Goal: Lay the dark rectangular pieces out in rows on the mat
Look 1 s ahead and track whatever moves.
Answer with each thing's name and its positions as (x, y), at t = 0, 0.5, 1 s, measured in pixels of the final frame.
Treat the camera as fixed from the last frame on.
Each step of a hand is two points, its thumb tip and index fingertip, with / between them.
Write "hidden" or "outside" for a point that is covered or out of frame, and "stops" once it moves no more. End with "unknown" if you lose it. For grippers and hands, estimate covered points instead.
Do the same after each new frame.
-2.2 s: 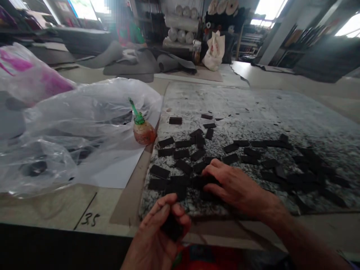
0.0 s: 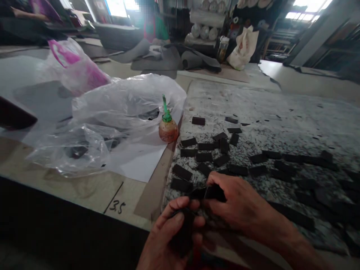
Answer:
stack of dark rectangular pieces: (182, 235) (182, 239) (170, 228)
small bunch of dark rectangular pieces: (208, 194) (194, 218) hidden
left hand: (187, 211)/(184, 202) (178, 198)/(188, 193) (167, 205)/(174, 200)
right hand: (211, 198)/(211, 198) (200, 240)/(185, 211) (184, 178)/(182, 172)

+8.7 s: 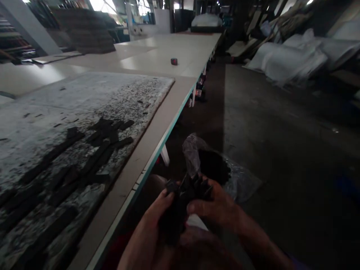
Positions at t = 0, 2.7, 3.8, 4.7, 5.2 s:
right hand: (187, 209)/(185, 196) outside outside unknown

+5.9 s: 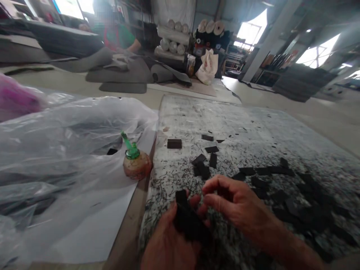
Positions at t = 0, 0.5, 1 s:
dark rectangular piece: (203, 171) (205, 170) (195, 214)
left hand: (180, 204)/(185, 194) (181, 204)/(184, 195) (187, 203)/(186, 193)
right hand: (204, 196)/(202, 198) (202, 173)/(204, 168) (201, 209)/(198, 201)

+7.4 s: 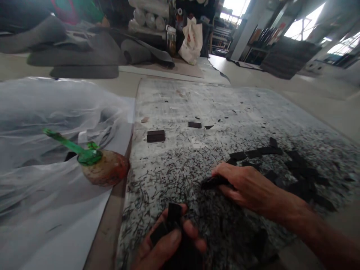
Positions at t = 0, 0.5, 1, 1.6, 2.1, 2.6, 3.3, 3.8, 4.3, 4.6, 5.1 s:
stack of dark rectangular pieces: hidden (183, 238) (185, 242) (187, 247) (206, 240) (227, 231) (230, 224) (233, 223) outside outside outside
dark rectangular piece: (217, 181) (241, 217) (219, 225) (191, 235) hidden hidden hidden hidden hidden hidden hidden
dark rectangular piece: hidden (215, 194) (215, 194) (211, 193) (205, 226) (225, 217) (229, 213) hidden hidden hidden hidden
dark rectangular strip: hidden (240, 157) (240, 157) (240, 157) (240, 157) (239, 154) (244, 150) (270, 197) (290, 250) outside outside
right hand: (223, 187)/(214, 184) (241, 234)/(229, 216) (221, 229)/(209, 212) (220, 194)/(212, 187) (244, 196)/(235, 190) (243, 157)/(236, 152) (250, 153)/(248, 153) (281, 205)/(278, 195) outside/(309, 264) outside outside

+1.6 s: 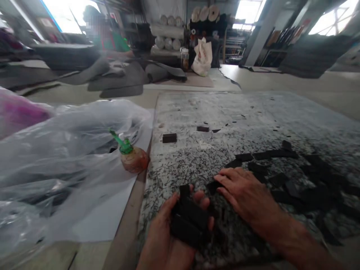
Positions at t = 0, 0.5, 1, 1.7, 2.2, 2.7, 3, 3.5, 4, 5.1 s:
stack of dark rectangular pieces: (189, 221) (205, 217) (222, 212) (226, 208) (230, 208) (261, 267) outside outside outside outside
dark rectangular piece: (214, 186) (205, 208) (222, 202) (226, 200) hidden hidden hidden hidden hidden hidden
dark rectangular strip: (244, 157) (244, 157) (244, 154) (247, 149) (259, 184) (279, 234) outside outside outside outside
left hand: (182, 193)/(188, 189) (200, 190)/(206, 187) (216, 185)/(220, 182) (219, 180)/(226, 180) (220, 185)/(225, 181) (266, 236)/(250, 217) outside/(296, 250) outside outside outside
right hand: (222, 187)/(214, 181) (237, 184)/(230, 179) (248, 157)/(241, 152) (252, 152)/(251, 153) (268, 190)/(269, 184) (314, 251)/(298, 246) outside outside outside outside

